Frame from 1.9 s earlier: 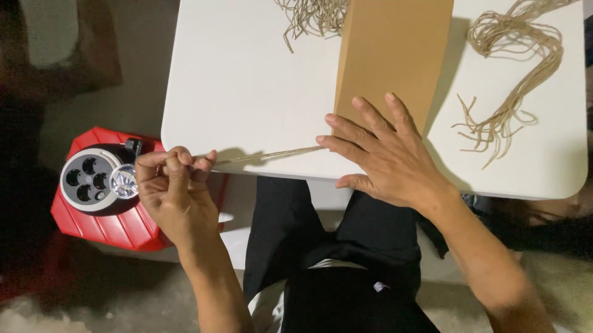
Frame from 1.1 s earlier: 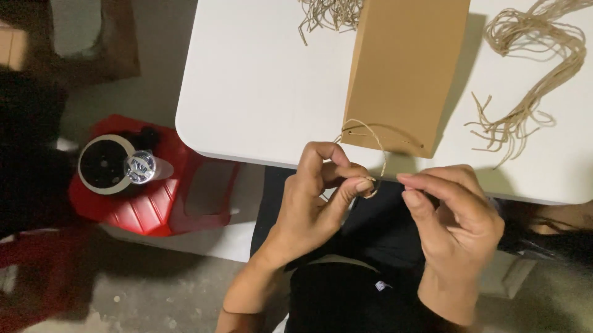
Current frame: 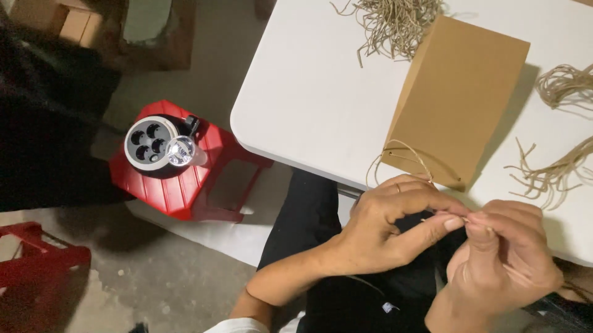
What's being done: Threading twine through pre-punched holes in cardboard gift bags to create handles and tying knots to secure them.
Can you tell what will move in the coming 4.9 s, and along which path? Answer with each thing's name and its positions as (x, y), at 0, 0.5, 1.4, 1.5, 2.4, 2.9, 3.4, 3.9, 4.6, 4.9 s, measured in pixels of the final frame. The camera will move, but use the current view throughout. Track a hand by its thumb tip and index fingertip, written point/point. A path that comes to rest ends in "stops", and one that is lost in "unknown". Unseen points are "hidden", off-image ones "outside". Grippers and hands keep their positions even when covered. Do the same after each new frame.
twine handle strand: (419, 165) (421, 167) (422, 186) (422, 186) (429, 165) (424, 185) (426, 178) (422, 180) stops
left hand: (457, 223)/(467, 213) (463, 229)/(464, 223) (437, 229)/(445, 229) (435, 227)/(442, 222) (425, 210)/(425, 210) (429, 214)/(431, 211) (430, 220)/(446, 209) (423, 213)/(442, 207) (427, 220)/(438, 215) (422, 207)/(438, 210)
right hand: (479, 211)/(479, 219) (469, 229)/(472, 223) (460, 246)/(452, 241) (459, 248)/(448, 245) (429, 226)/(428, 221) (445, 217)/(450, 212) (446, 219)/(458, 215) (438, 219)/(448, 211) (441, 220)/(445, 211) (438, 222)/(444, 214)

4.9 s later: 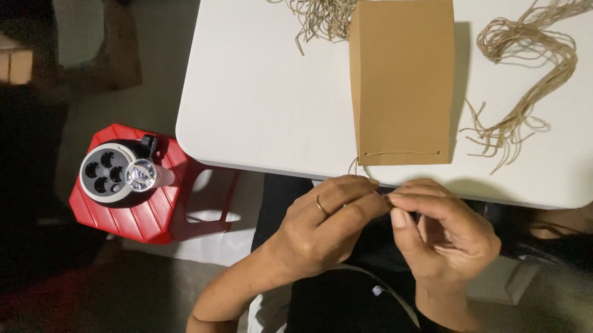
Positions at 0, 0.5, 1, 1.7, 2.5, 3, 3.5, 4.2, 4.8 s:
twine handle strand: (367, 172) (374, 180) (379, 178) (368, 172) (378, 177) (382, 163) (375, 157) (373, 164) (381, 167)
left hand: (368, 199)/(385, 199) (372, 190)/(371, 190) (378, 185)/(370, 178) (367, 177)/(360, 177) (371, 180)/(371, 176) (373, 160)/(370, 161) (369, 170)/(366, 157) (370, 177)/(368, 168) (379, 180)/(374, 172)
right hand: (395, 207)/(399, 197) (388, 189)/(389, 184) (386, 179)/(387, 173) (372, 172)/(378, 174) (385, 182)/(384, 180) (390, 169)/(392, 160) (382, 165)/(385, 157) (381, 169)/(385, 164) (391, 173)/(394, 169)

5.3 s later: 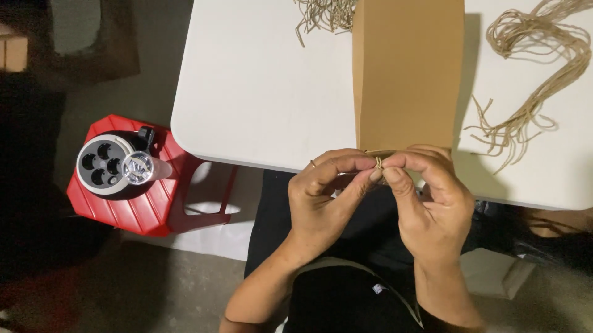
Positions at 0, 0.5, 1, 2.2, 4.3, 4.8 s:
brown cardboard gift bag with window: (409, 72) (409, 72) (409, 72) (409, 72) (420, 51) (468, 103)
twine handle strand: (378, 164) (375, 165) (373, 162) (383, 180) (459, 147) (453, 86)
left hand: (376, 177)/(372, 165) (373, 173)/(372, 168) (369, 165)/(368, 166) (373, 178)/(372, 180) (432, 141)/(452, 130) (446, 153)/(447, 138)
right hand: (390, 167)/(390, 164) (386, 167)/(388, 166) (380, 170)/(382, 161) (378, 182)/(383, 171) (502, 122)/(497, 104) unknown

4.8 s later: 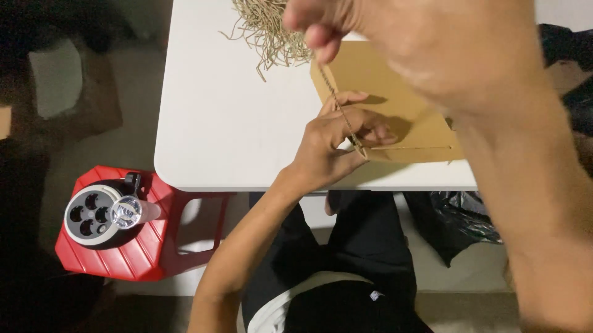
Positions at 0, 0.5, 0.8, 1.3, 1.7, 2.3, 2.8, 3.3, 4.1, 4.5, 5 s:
brown cardboard gift bag with window: (389, 106) (358, 141) (356, 147) (390, 252) (398, 260) (405, 266) (374, 250) (365, 251) (364, 252) (360, 256) (359, 256)
twine handle strand: (374, 95) (364, 55) (385, 56) (374, 121) (342, 154) (357, 149) (363, 133) (345, 132) (347, 146) (347, 155) (353, 138)
left hand: (387, 149)/(386, 137) (302, 96)/(302, 89) (326, 91)/(310, 61) (401, 197)/(395, 200) (396, 202)/(404, 209) (399, 211)/(406, 220) (388, 190)/(392, 202) (385, 187)/(377, 200) (384, 189)/(358, 209) (384, 192)/(348, 210) (384, 196)/(352, 210)

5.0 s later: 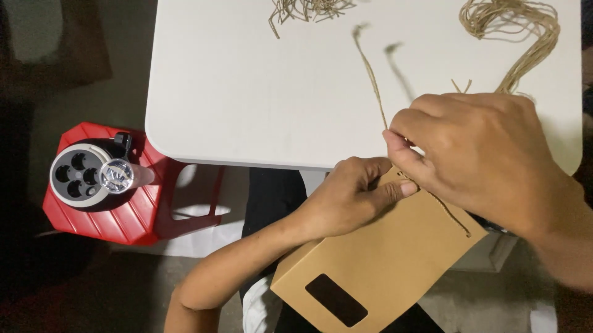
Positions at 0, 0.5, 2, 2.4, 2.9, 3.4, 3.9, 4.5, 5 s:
brown cardboard gift bag with window: (378, 252) (378, 254) (390, 252) (407, 268) (357, 219) (359, 200) (363, 194) (356, 205) (354, 202)
twine handle strand: (383, 116) (372, 129) (396, 138) (391, 152) (386, 162) (387, 139) (387, 127) (385, 137) (384, 137)
left hand: (414, 187)/(374, 199) (415, 190)/(374, 201) (408, 190)/(399, 212) (403, 215)/(401, 228) (331, 148)/(334, 168) (335, 131)/(342, 135) (346, 127)/(354, 132) (351, 129)/(352, 146) (351, 129)/(354, 143)
right hand: (396, 131)/(416, 145) (389, 156)/(404, 154) (424, 87)/(410, 100) (410, 106)/(403, 105) (459, 168)/(468, 161) (434, 174)/(445, 161) (407, 138)/(400, 130) (400, 150)/(405, 144) (400, 146)/(411, 141)

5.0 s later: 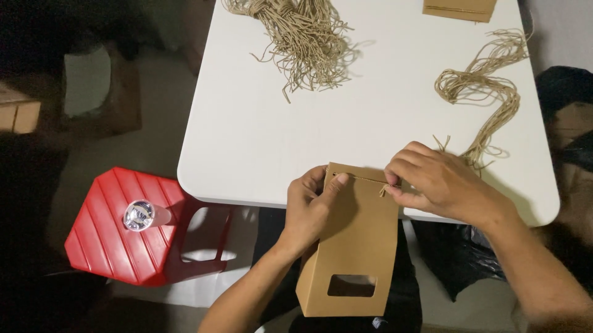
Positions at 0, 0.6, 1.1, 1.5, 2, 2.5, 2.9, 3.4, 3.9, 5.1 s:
brown cardboard gift bag with window: (352, 240) (364, 224) (363, 162) (478, 34) outside outside outside outside stops
twine handle strand: (374, 181) (372, 158) (373, 92) outside outside outside outside outside outside hidden
left hand: (345, 174)/(349, 185) (335, 159)/(344, 158) (327, 94)/(335, 94) (378, 60)/(378, 66) (374, 72)/(381, 72) (386, 84)/(391, 84) stops
right hand: (390, 189)/(399, 186) (399, 175)/(399, 157) (396, 217)/(411, 161) (526, 86)/(513, 47) outside outside outside outside outside (540, 47)/(530, 43)

